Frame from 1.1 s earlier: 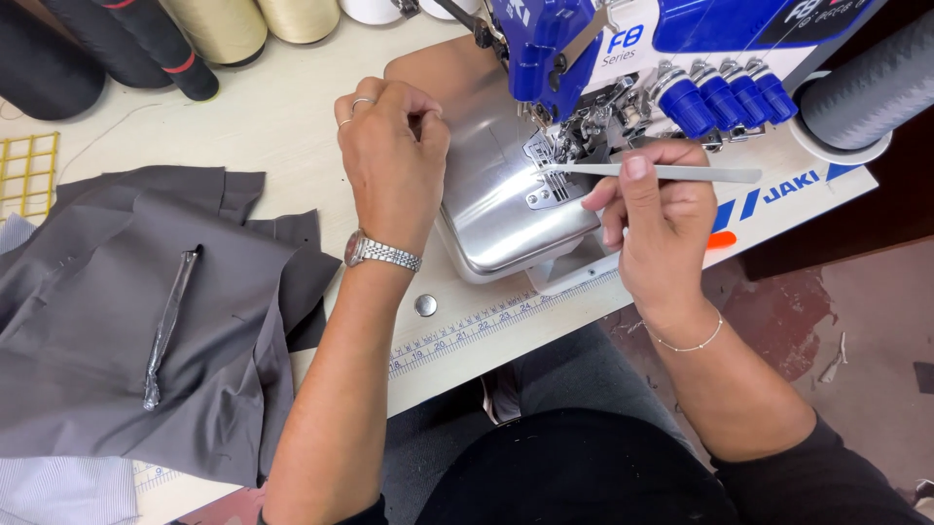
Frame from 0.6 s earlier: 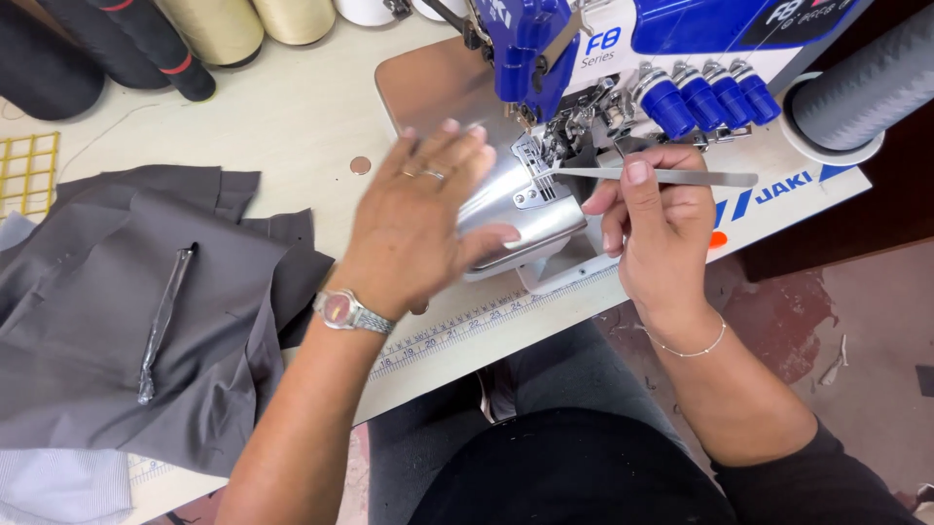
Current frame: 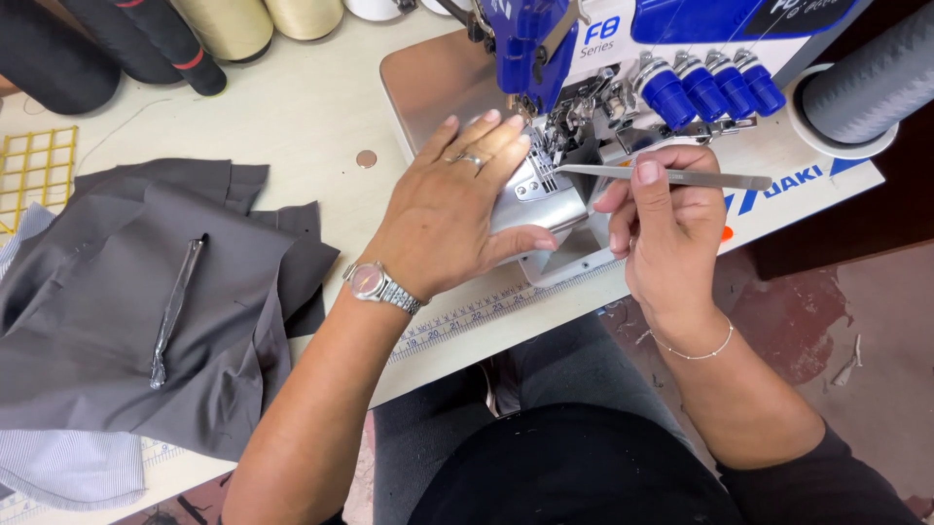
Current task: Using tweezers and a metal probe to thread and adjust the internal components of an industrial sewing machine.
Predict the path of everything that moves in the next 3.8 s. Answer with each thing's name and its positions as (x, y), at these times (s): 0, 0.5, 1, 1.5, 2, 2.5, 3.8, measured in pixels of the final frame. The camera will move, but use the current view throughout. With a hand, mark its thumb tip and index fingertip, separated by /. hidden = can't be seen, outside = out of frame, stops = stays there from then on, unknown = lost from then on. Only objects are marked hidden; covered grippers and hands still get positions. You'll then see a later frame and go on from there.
long metal tweezers: (665, 175) (677, 214) (826, 284) (788, 193) (748, 175) hidden hidden
left hand: (555, 243)/(521, 134) (490, 186)/(426, 95) (535, 204)/(482, 112) (571, 222)/(503, 118) (554, 239)/(470, 137) (536, 247)/(474, 136) (513, 257)/(432, 186)
right hand: (653, 157)/(645, 169) (653, 198)/(667, 192) (775, 255)/(794, 249) (791, 180)/(789, 182) (775, 192)/(749, 160) (649, 185)/(618, 177) (508, 163)/(473, 145)

